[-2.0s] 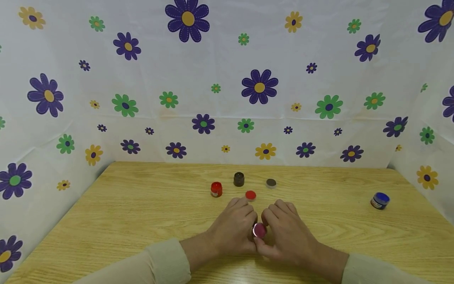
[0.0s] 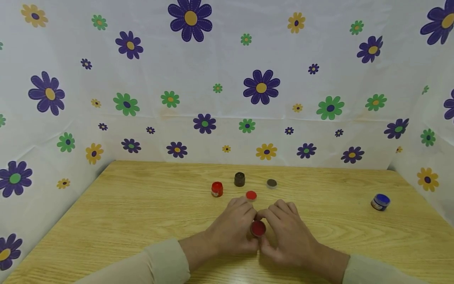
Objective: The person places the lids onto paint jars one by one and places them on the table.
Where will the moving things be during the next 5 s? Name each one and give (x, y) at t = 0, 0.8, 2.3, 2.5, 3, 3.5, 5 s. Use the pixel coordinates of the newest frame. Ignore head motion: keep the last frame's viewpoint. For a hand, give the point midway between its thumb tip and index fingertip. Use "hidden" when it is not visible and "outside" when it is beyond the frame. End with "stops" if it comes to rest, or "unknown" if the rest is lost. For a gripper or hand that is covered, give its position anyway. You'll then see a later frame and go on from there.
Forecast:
dark red jar lid: (258, 228) (259, 229) (262, 233) (263, 235) (264, 237) (260, 233) (260, 231)
left hand: (247, 225) (250, 226) (251, 232) (253, 233) (253, 237) (250, 231) (249, 230)
right hand: (250, 223) (252, 224) (254, 231) (255, 232) (254, 234) (249, 227) (252, 226)

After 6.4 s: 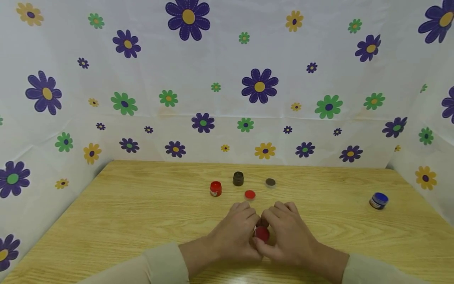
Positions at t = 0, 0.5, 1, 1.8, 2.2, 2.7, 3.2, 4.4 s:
dark red jar lid: (262, 234) (260, 236) (260, 237) (263, 235) (274, 231) (293, 217) (311, 206) (339, 185)
left hand: (251, 233) (250, 237) (248, 238) (243, 235) (233, 229) (225, 221) (214, 215) (203, 196)
right hand: (250, 228) (250, 230) (250, 231) (254, 231) (262, 227) (279, 213) (296, 203) (323, 185)

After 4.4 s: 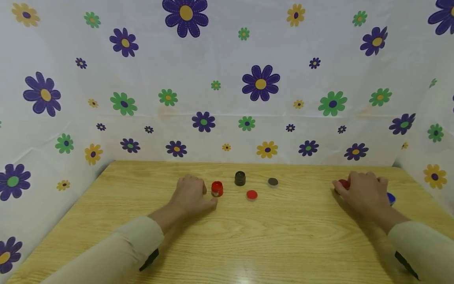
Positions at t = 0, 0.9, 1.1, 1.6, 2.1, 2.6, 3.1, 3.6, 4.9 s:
bright red paint jar: (217, 189) (217, 189) (215, 190) (208, 194) (205, 196) (205, 197) (205, 197) (205, 197) (227, 210)
bright red jar lid: (252, 195) (252, 195) (252, 195) (252, 195) (252, 195) (249, 195) (253, 198) (269, 204) (291, 208)
left hand: (204, 196) (210, 191) (208, 192) (201, 196) (199, 198) (199, 199) (200, 199) (200, 199) (219, 211)
right hand: (327, 185) (326, 172) (310, 173) (269, 182) (242, 190) (243, 194) (246, 198) (259, 201) (279, 206)

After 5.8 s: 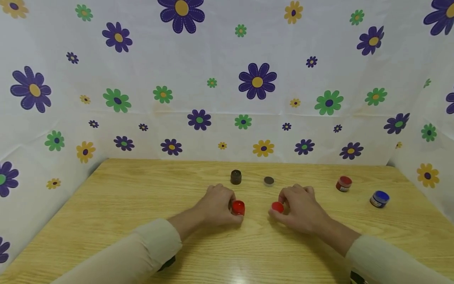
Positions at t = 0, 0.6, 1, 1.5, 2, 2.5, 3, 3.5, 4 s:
bright red paint jar: (238, 208) (250, 215) (255, 220) stops
bright red jar lid: (277, 207) (267, 209) (275, 211) (272, 215) (266, 220) (266, 219) (267, 218) (266, 218) (269, 214)
left hand: (230, 209) (240, 215) (243, 224) (242, 222) (245, 224) stops
right hand: (265, 205) (256, 206) (262, 208) (259, 212) (255, 216) (254, 216) (255, 214) (255, 215) (256, 211)

